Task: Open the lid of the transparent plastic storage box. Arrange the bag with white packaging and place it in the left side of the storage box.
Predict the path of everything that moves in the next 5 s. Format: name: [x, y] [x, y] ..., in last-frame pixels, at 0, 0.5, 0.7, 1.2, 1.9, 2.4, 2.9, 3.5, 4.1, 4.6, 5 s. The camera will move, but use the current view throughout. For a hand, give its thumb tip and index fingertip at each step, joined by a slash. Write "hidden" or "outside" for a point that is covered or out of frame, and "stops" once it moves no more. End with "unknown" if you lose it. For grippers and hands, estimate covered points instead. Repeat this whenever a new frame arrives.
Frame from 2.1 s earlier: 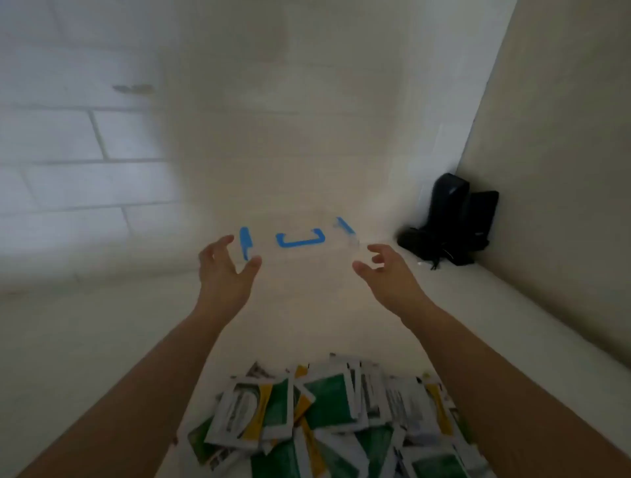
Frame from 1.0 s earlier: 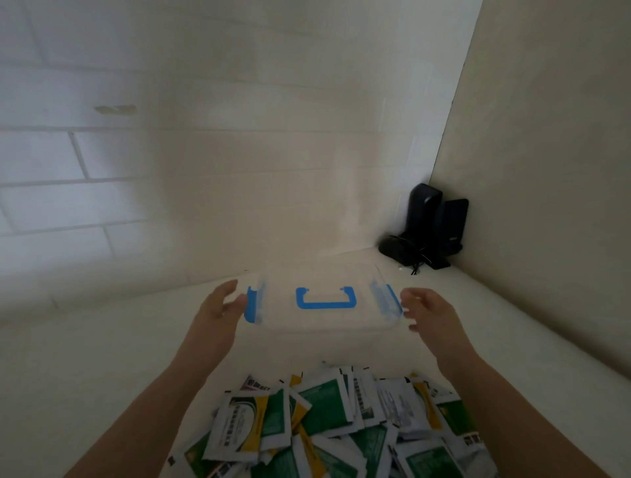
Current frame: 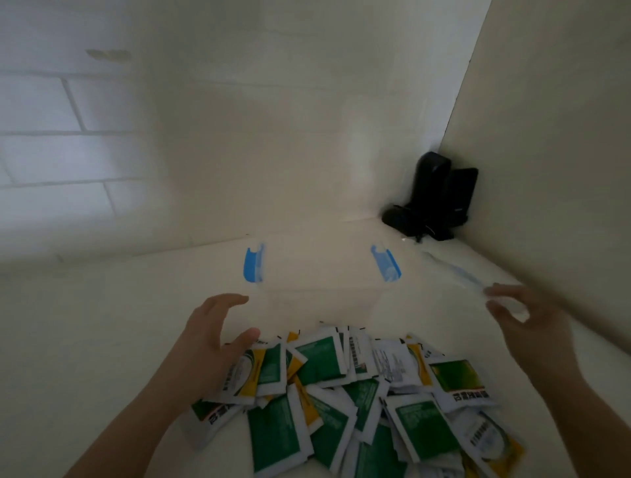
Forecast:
transparent lid with blue handle: [458, 274] [432, 296] stops
stack of white, green and yellow sachets: [242, 373] [240, 375] [246, 360] [263, 330] [248, 313] [244, 329] [265, 330] [266, 331] [262, 325] [281, 343] [272, 347]
white sachet with green back: [319, 359] [319, 359] [316, 360] [323, 337] hidden hidden hidden hidden hidden hidden hidden
white sachet with green back: [277, 431] [277, 431] [277, 431] [277, 431] [277, 431] [277, 431] [277, 431] [277, 431] [282, 375] [284, 354] hidden
left hand: [257, 323]/[251, 290] [244, 372]/[239, 341] [251, 358]/[240, 333] [263, 323]/[248, 288] [235, 317]/[239, 303] [224, 333]/[244, 321] [259, 331]/[273, 318] [249, 329]/[259, 314] [246, 326]/[260, 310] [277, 346]/[286, 327] [273, 346]/[268, 303]
right hand: [486, 306]/[479, 295] [422, 322]/[410, 308] [293, 365]/[284, 338] [329, 325]/[323, 310] [302, 343]/[276, 332] [254, 382]/[258, 393] [280, 345]/[275, 325] [259, 440]/[255, 351] [309, 342]/[296, 322] [297, 335]/[294, 318] [276, 358]/[277, 328]

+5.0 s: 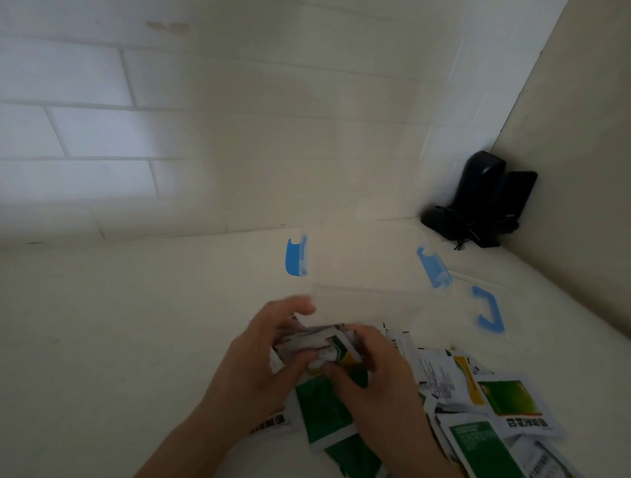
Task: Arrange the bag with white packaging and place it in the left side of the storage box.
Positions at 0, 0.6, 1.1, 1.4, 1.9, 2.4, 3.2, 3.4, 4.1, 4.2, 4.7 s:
stack of white, green and yellow sachets: [317, 347] [330, 316] [335, 232] [339, 241] [327, 256] [326, 265] [325, 265] [323, 267] [320, 287] stops
left hand: [318, 347]/[321, 302] [324, 305]/[324, 292] [339, 225]/[337, 222] [324, 248]/[343, 233] [319, 245]/[338, 239] [315, 240]/[330, 237] [319, 237]/[322, 238] [319, 246]/[325, 240] [315, 236]/[334, 238] [315, 236]/[333, 238] [305, 244]/[325, 233]
right hand: [319, 359]/[326, 329] [317, 330]/[320, 298] [340, 233]/[352, 236] [344, 242]/[350, 243] [318, 270]/[323, 261] [322, 258]/[329, 244] [319, 259]/[318, 235] [312, 271]/[317, 239] [315, 278]/[316, 262] [314, 280]/[313, 262] [347, 251]/[341, 251]

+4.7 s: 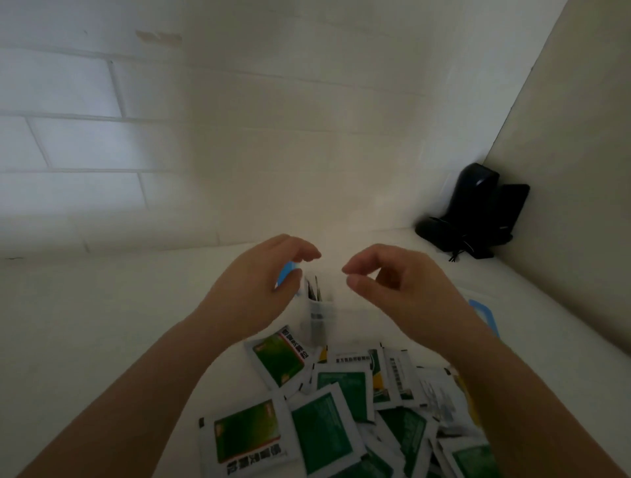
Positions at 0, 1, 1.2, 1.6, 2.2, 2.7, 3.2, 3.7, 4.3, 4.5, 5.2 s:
stack of white, green and yellow sachets: hidden [318, 372] [320, 374] [330, 375] [330, 381] [327, 374] [362, 393] [328, 377] [360, 412] [357, 404] [341, 419]
white sachet with green back: hidden [364, 455] [364, 455] [364, 455] [364, 455] [352, 448] [373, 392] hidden hidden hidden hidden
left hand: [302, 263]/[323, 252] [311, 369]/[308, 363] [315, 365]/[312, 353] [318, 364]/[328, 359] [310, 366]/[312, 333] [311, 369]/[323, 357] [353, 408]/[352, 375] [314, 365]/[321, 358] [385, 471]/[385, 394] [354, 423]/[372, 392] [335, 430]/[317, 343]
right hand: [346, 272]/[340, 273] [344, 427]/[345, 383] [343, 419]/[341, 395] [402, 369]/[395, 355] [346, 461]/[356, 415] [351, 436]/[329, 417] [345, 405]/[344, 389] [341, 461]/[330, 438] [360, 398]/[357, 374] [358, 394]/[369, 357] [313, 434]/[339, 415]

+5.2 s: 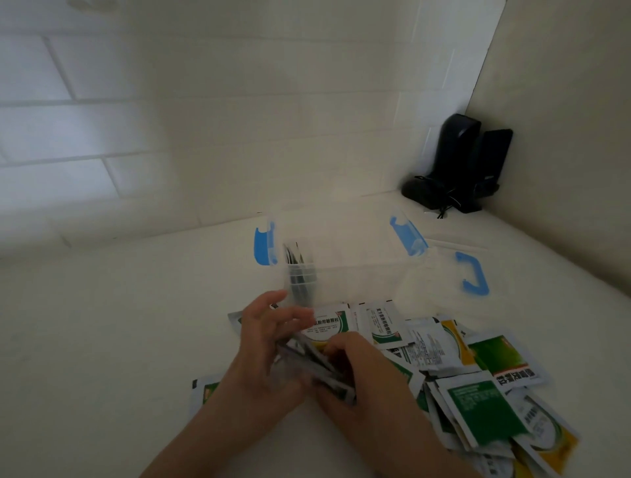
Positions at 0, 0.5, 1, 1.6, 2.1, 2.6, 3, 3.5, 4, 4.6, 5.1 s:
stack of white, green and yellow sachets: [315, 367] [329, 359] [352, 184] [331, 227] [327, 231] [326, 264] stops
stack of white, green and yellow sachets: hidden hidden [329, 330] [329, 330] [329, 330] [329, 330] [329, 330] [333, 330] [315, 310] [344, 357] [317, 323]
left hand: [318, 381]/[297, 304] [322, 358]/[329, 343] [348, 173]/[352, 178] [331, 217]/[333, 225] [320, 245]/[337, 228] [305, 209]/[335, 209] [312, 293]/[332, 299] [323, 332]/[313, 312] [305, 314]/[307, 304] [337, 343]/[339, 317] [309, 306]/[312, 306]
right hand: [295, 387]/[320, 367] [300, 379]/[322, 360] [338, 208]/[351, 189] [317, 251]/[330, 234] [305, 256]/[326, 243] [328, 244]/[322, 225] [362, 312]/[353, 304] [351, 342]/[350, 315] [368, 333]/[370, 298] [371, 332]/[360, 320] [374, 333]/[363, 316]

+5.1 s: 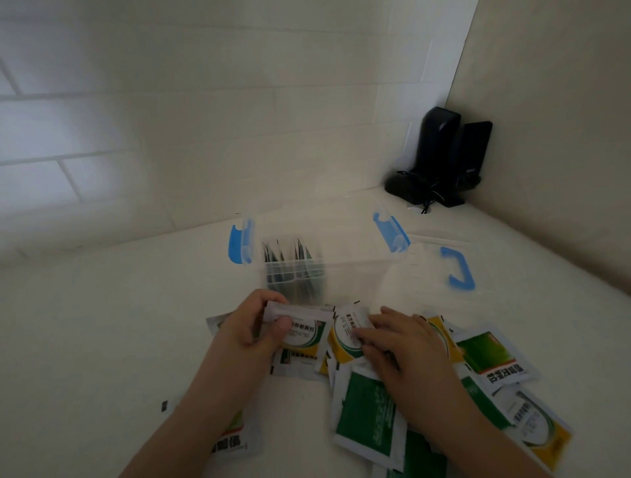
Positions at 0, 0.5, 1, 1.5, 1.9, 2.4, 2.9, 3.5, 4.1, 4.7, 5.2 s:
stack of white, green and yellow sachets: [299, 330] [328, 348] [291, 321] [332, 351] [339, 360] [327, 331] [354, 259] [342, 229] [340, 232] [335, 263] [338, 263]
left hand: [289, 313]/[292, 313] [321, 337]/[321, 332] [281, 304]/[274, 283] [321, 339]/[330, 325] [338, 346]/[333, 343] [311, 314]/[313, 294] [341, 263]/[343, 256] [329, 232]/[344, 229] [323, 230]/[328, 222] [310, 225]/[334, 214] [306, 308]/[319, 312]
right hand: [359, 337]/[348, 319] [358, 338]/[332, 316] [351, 384]/[346, 313] [366, 318]/[353, 305] [357, 315]/[340, 315] [320, 359]/[324, 320] [357, 280]/[349, 275] [334, 233]/[342, 234] [335, 241]/[353, 251] [328, 229]/[331, 234] [357, 329]/[340, 314]

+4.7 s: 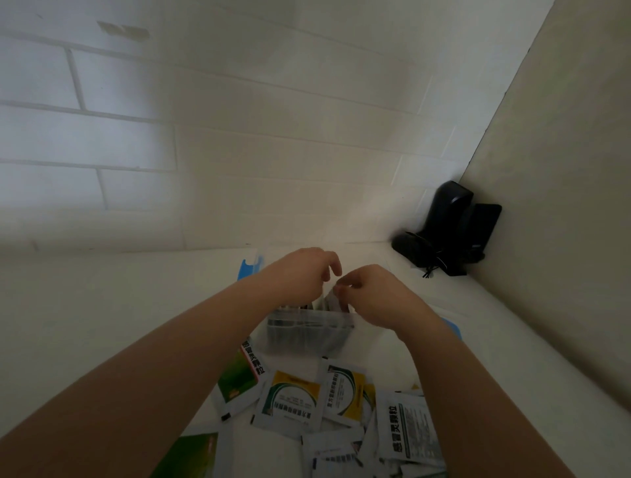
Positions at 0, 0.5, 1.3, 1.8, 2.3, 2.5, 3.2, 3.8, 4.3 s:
stack of white, green and yellow sachets: [292, 402] [292, 402] [296, 386] [293, 365] [321, 384] [311, 377] [303, 373] [296, 367] [303, 375]
white sachet with green back: hidden hidden hidden hidden hidden hidden outside [324, 434] [330, 382]
left hand: [317, 274]/[341, 267] [302, 365]/[315, 374] [308, 381]/[304, 367] [293, 358]/[282, 338] [305, 352]/[322, 361] [309, 370]/[317, 359] [301, 366]/[308, 351] [292, 358]/[297, 342] [302, 363]/[311, 351]
right hand: [334, 283]/[335, 286] [348, 397]/[333, 377] [336, 387]/[337, 344] [391, 360]/[380, 355] [339, 379]/[358, 406] [323, 393]/[338, 399] [314, 445]/[323, 412] [300, 458]/[304, 381] [350, 385]/[340, 360]

